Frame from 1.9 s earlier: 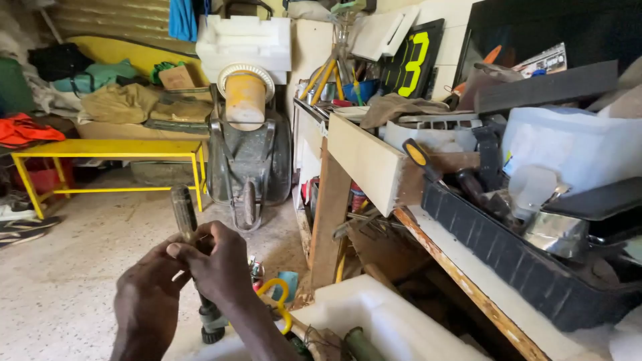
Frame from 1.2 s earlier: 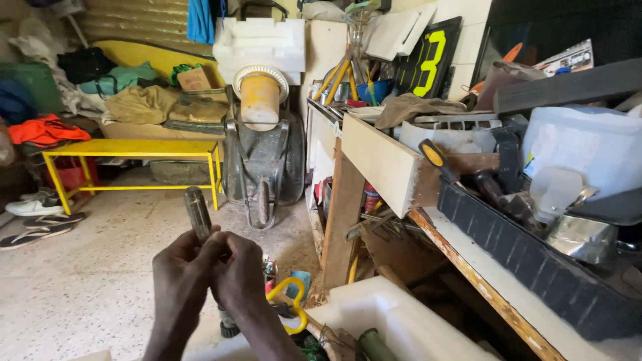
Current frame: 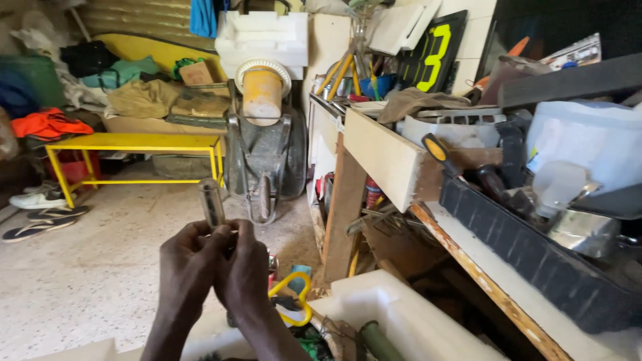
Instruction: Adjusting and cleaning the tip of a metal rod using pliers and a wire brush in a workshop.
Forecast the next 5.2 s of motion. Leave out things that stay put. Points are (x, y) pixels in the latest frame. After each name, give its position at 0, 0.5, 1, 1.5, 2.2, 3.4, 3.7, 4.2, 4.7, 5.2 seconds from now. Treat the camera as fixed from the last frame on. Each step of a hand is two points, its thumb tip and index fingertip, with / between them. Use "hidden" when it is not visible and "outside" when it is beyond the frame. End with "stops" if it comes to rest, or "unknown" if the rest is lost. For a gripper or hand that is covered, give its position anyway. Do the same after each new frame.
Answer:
left hand: (228, 228)/(230, 225) (234, 225)/(228, 229) (235, 225)/(239, 223) (225, 233)/(237, 238) (239, 225)/(230, 236) (239, 226)/(236, 234) (226, 233)/(238, 230) (228, 231)/(233, 226) stops

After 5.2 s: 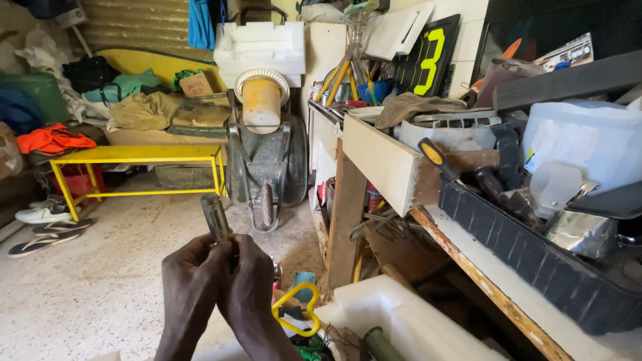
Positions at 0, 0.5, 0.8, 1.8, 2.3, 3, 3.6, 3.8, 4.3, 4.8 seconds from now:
left hand: (229, 245)/(236, 234) (228, 243)/(237, 235) (236, 240)/(236, 239) (236, 241)/(240, 241) (233, 241)/(242, 238) (244, 240)/(235, 245) (234, 242)/(243, 240) (248, 240)/(231, 247) (243, 240)/(238, 245) (240, 243)/(240, 241)
right hand: (219, 246)/(223, 245) (221, 246)/(220, 246) (212, 244)/(230, 241) (222, 246)/(225, 245) (224, 245)/(227, 244) (213, 245)/(235, 246) (219, 245)/(228, 244) (212, 246)/(236, 249) (214, 245)/(235, 246) (205, 248)/(229, 239)

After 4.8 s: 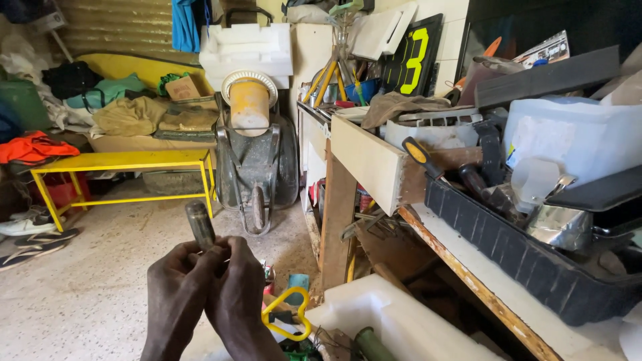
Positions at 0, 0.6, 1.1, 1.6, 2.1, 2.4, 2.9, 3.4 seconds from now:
black rod with slotted metal tip and yellow heart-shaped attachment: (215, 273) (217, 274) (217, 273) (217, 273) (218, 273) (212, 272) (228, 276) (240, 264)
left hand: (224, 248)/(225, 246) (217, 248)/(225, 244) (221, 247)/(227, 243) (227, 245)/(230, 248) (229, 244)/(220, 273) (214, 245)/(227, 249) (237, 256)/(248, 265) (247, 272)/(239, 290)
right hand: (188, 254)/(213, 244) (203, 251)/(210, 252) (209, 251)/(214, 257) (212, 250)/(220, 255) (215, 245)/(221, 254) (205, 253)/(214, 256) (215, 241)/(231, 220) (231, 216)/(237, 209)

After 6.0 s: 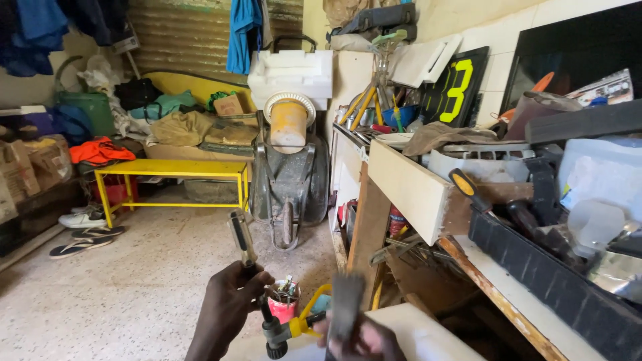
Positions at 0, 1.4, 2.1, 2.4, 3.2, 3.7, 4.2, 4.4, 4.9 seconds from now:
black rod with slotted metal tip and yellow heart-shaped attachment: (255, 281) (259, 286) (243, 284) (237, 283) (238, 286) (239, 283) (236, 276) (241, 276) (245, 277)
wire brush: (343, 316) (294, 318) (289, 316) (280, 310) (271, 319) (277, 317) (283, 308) (286, 316) (287, 326)
left hand: (267, 273)/(267, 276) (271, 284)/(270, 288) (255, 283)/(254, 281) (252, 281)/(247, 283) (248, 280)/(246, 281) (249, 279)/(248, 280) (247, 270)/(245, 272) (252, 271)/(248, 270) (256, 272)/(255, 273)
right hand: (334, 341)/(326, 318) (294, 347)/(284, 339) (290, 356)/(296, 346) (283, 350)/(296, 350) outside/(277, 337) (277, 357)/(279, 333) (298, 323)/(296, 319) (300, 343)/(302, 325) outside/(295, 336)

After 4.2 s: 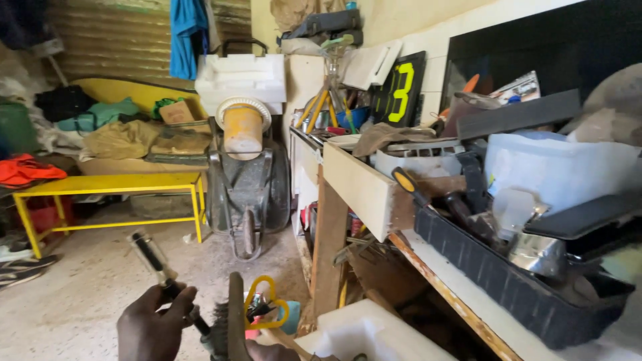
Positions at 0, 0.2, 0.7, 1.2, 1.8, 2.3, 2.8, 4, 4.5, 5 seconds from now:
black rod with slotted metal tip and yellow heart-shaped attachment: (179, 297) (184, 296) (188, 297) (189, 298) (191, 297) (190, 297) (195, 297) (173, 307) (178, 307) (179, 306)
wire brush: (235, 323) (238, 331) (239, 341) (236, 349) (238, 354) (239, 355) (242, 345) (227, 358) (228, 360) (232, 357)
left hand: (191, 289)/(189, 292) (196, 290)/(193, 289) (199, 290)/(199, 292) (200, 295)/(197, 294) (204, 295)/(202, 293) (204, 293)/(202, 294) (212, 302)/(206, 294) (195, 312)/(178, 322) (198, 314)/(185, 324) (201, 317)/(188, 325)
right hand: (251, 336)/(250, 333) (253, 357)/(256, 338) outside/(249, 350) outside outside outside/(252, 353) outside outside/(238, 355) outside outside

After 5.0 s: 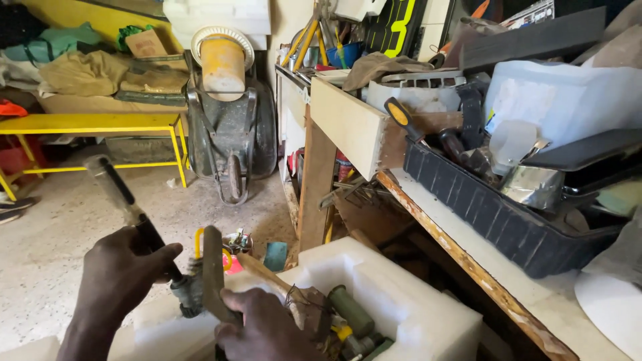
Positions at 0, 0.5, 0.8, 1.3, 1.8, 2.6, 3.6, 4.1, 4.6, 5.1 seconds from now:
wire brush: (212, 286) (263, 252) (259, 253) (216, 283) (196, 294) (211, 281) (210, 286) (210, 289) (210, 287) (202, 258)
left hand: (178, 249)/(164, 257) (170, 246)/(154, 256) (171, 246)/(154, 253) (173, 243)/(150, 253) (172, 243)/(154, 256) (177, 246)/(162, 256) (186, 244)/(171, 265) (188, 253)/(177, 261) (190, 249)/(171, 263) (172, 238)/(159, 250)
right hand: (220, 329)/(228, 292) (256, 273)/(261, 273) (258, 261)/(264, 277) (218, 309)/(216, 311) (206, 345)/(206, 327) (214, 312)/(217, 283) (214, 329)/(200, 293) (214, 330)/(194, 305) (203, 340)/(206, 335) (196, 299)/(196, 302)

